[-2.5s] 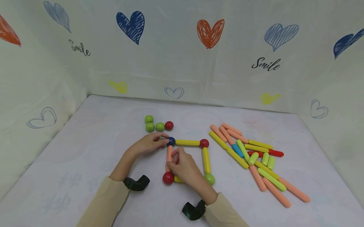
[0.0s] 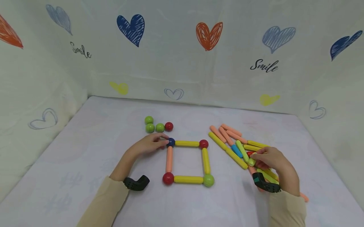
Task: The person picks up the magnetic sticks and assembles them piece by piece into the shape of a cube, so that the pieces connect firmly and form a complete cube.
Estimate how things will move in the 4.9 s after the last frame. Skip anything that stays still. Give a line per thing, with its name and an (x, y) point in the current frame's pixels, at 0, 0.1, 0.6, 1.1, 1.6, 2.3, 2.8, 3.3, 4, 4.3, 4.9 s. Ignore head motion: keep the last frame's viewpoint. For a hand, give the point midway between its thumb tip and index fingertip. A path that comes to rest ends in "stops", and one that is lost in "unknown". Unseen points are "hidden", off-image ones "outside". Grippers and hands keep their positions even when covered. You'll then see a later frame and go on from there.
short light green magnetic stick: (253, 160) (253, 159) (247, 152) (222, 146) (193, 160) (179, 167) (180, 155) (178, 151) stops
right hand: (255, 158) (255, 157) (247, 149) (221, 144) (202, 151) (179, 173) (179, 162) (178, 156) (181, 151) (197, 142) (226, 133)

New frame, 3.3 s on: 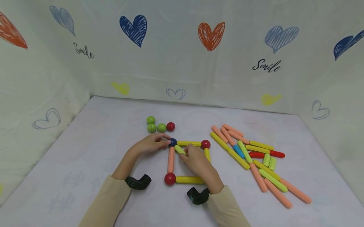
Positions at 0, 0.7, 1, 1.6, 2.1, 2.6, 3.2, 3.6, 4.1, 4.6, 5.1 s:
peach magnetic stick: (220, 134) (220, 134) (220, 134) (220, 134) (220, 134) (218, 133) (219, 135) (215, 134) (200, 161) (196, 163) (206, 158)
right hand: (180, 156) (183, 151) (199, 142) (228, 134) (223, 136) (222, 136) (223, 140) (219, 140) (206, 167) (201, 171) (203, 153)

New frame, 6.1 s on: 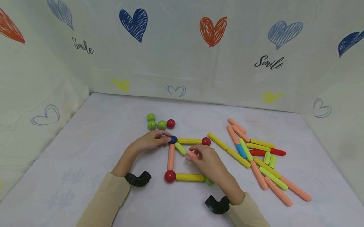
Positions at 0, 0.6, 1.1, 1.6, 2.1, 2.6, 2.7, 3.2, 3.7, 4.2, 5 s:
peach magnetic stick: (194, 156) (192, 160) (192, 159) (196, 164) stops
yellow magnetic stick: (238, 158) (238, 158) (238, 158) (238, 158) (238, 158) (236, 156) (236, 156) (236, 155) (240, 152) (218, 149) (170, 170)
right hand: (186, 156) (185, 158) (186, 158) (197, 152) (225, 143) (227, 153) (228, 153) (227, 151) (233, 142) (214, 142) (165, 168)

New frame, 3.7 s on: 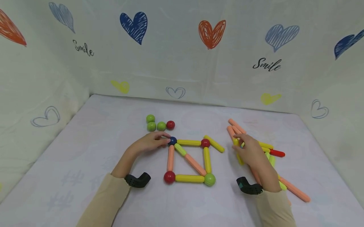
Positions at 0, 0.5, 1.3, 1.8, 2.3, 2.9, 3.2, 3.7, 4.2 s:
yellow magnetic stick: (238, 152) (217, 148) (171, 168) (167, 167) stops
left hand: (167, 141) (167, 141) (167, 141) (167, 141) (167, 141) (146, 123) (148, 125) (149, 126) (152, 125)
right hand: (232, 143) (213, 143) (165, 169) (161, 176) stops

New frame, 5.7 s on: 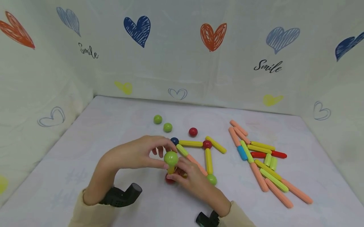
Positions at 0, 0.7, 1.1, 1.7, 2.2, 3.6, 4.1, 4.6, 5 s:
yellow magnetic stick: (216, 144) (216, 144) (216, 144) (216, 144) (215, 144) (213, 140) (198, 162) stops
left hand: (169, 163) (174, 162) (172, 161) (169, 160) (169, 160) (170, 161) (168, 162) (171, 160) (180, 164)
right hand: (165, 176) (165, 172) (165, 174) (168, 175) (215, 144) (214, 141) (203, 167) (200, 166) (200, 165)

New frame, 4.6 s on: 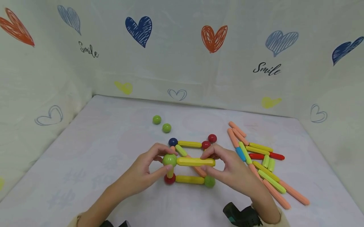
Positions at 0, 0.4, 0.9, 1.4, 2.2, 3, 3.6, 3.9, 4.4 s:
red magnetic ball: (212, 139) (212, 139) (212, 139) (212, 139) (213, 139) (223, 157) (223, 163) stops
left hand: (172, 160) (180, 164) (179, 162) (180, 162) stops
right hand: (200, 166) (200, 165) (210, 153) (216, 141) (212, 140) (222, 159) (221, 166) (221, 166) (236, 158)

